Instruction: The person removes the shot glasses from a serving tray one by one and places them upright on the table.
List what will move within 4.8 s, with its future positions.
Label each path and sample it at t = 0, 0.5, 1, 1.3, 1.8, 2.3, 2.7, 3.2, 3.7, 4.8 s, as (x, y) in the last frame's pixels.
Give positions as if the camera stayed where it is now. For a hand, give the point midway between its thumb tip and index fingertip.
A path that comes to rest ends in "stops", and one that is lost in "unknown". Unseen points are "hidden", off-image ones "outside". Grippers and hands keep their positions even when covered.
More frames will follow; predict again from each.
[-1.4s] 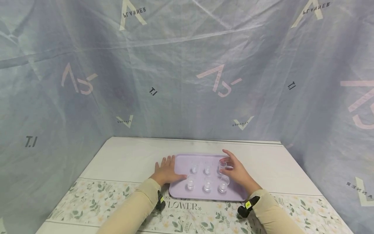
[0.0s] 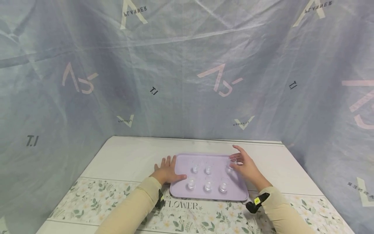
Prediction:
clear shot glass: (231, 166) (239, 165) (246, 165) stops
right hand: (232, 156) (240, 155) (247, 154) (249, 155) (248, 157) (248, 158) (248, 158) (248, 153) (242, 152) (227, 172)

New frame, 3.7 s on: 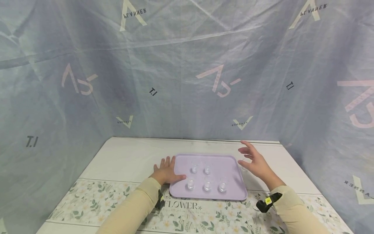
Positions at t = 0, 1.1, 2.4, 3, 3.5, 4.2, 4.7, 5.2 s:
clear shot glass: (222, 186) (222, 186) (226, 181) (234, 179) (244, 179) (256, 175) (258, 168) (257, 166)
right hand: (241, 152) (226, 172) (226, 173) (234, 171) (245, 171) (259, 167) (263, 160) (261, 156)

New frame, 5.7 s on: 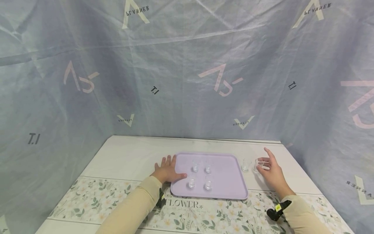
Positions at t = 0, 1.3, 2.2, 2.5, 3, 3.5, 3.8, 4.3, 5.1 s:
clear shot glass: (208, 168) (208, 168) (208, 168) (208, 168) (208, 168) (208, 168) (208, 167) (210, 167) (224, 168)
right hand: (262, 157) (256, 148) (226, 149) (220, 152) (211, 158) (211, 158) (212, 156) (213, 156) (227, 158)

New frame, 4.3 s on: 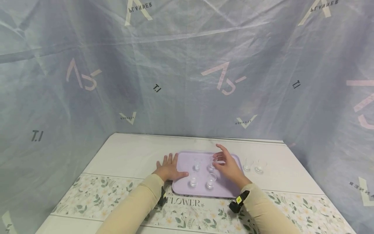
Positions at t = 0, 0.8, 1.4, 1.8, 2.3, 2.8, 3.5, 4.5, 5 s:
clear shot glass: (212, 166) (226, 167) (238, 169) (244, 171) (249, 172) (252, 173) (251, 175) stops
right hand: (215, 154) (229, 157) (241, 159) (246, 161) (252, 162) (255, 163) (255, 165) (255, 165) (248, 158)

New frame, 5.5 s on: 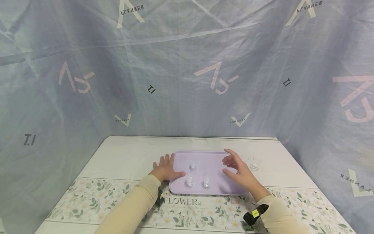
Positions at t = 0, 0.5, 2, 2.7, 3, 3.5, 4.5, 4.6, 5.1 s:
clear shot glass: (207, 181) (207, 181) (218, 178) (238, 180) (247, 180) (253, 178) (259, 172) stops
right hand: (225, 160) (211, 169) (219, 169) (240, 169) (248, 170) (255, 168) (263, 162) stops

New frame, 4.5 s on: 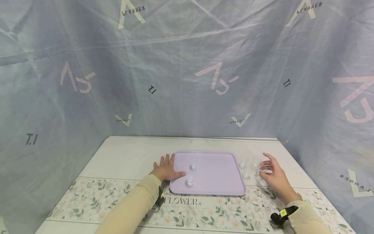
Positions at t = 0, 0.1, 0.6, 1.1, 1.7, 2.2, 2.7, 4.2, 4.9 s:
clear shot glass: (193, 165) (193, 165) (193, 165) (193, 165) (193, 165) (193, 165) (193, 165) (219, 171) (242, 177)
right hand: (263, 163) (263, 163) (263, 162) (255, 151) (221, 146) (202, 153) (196, 155) (219, 161) (242, 167)

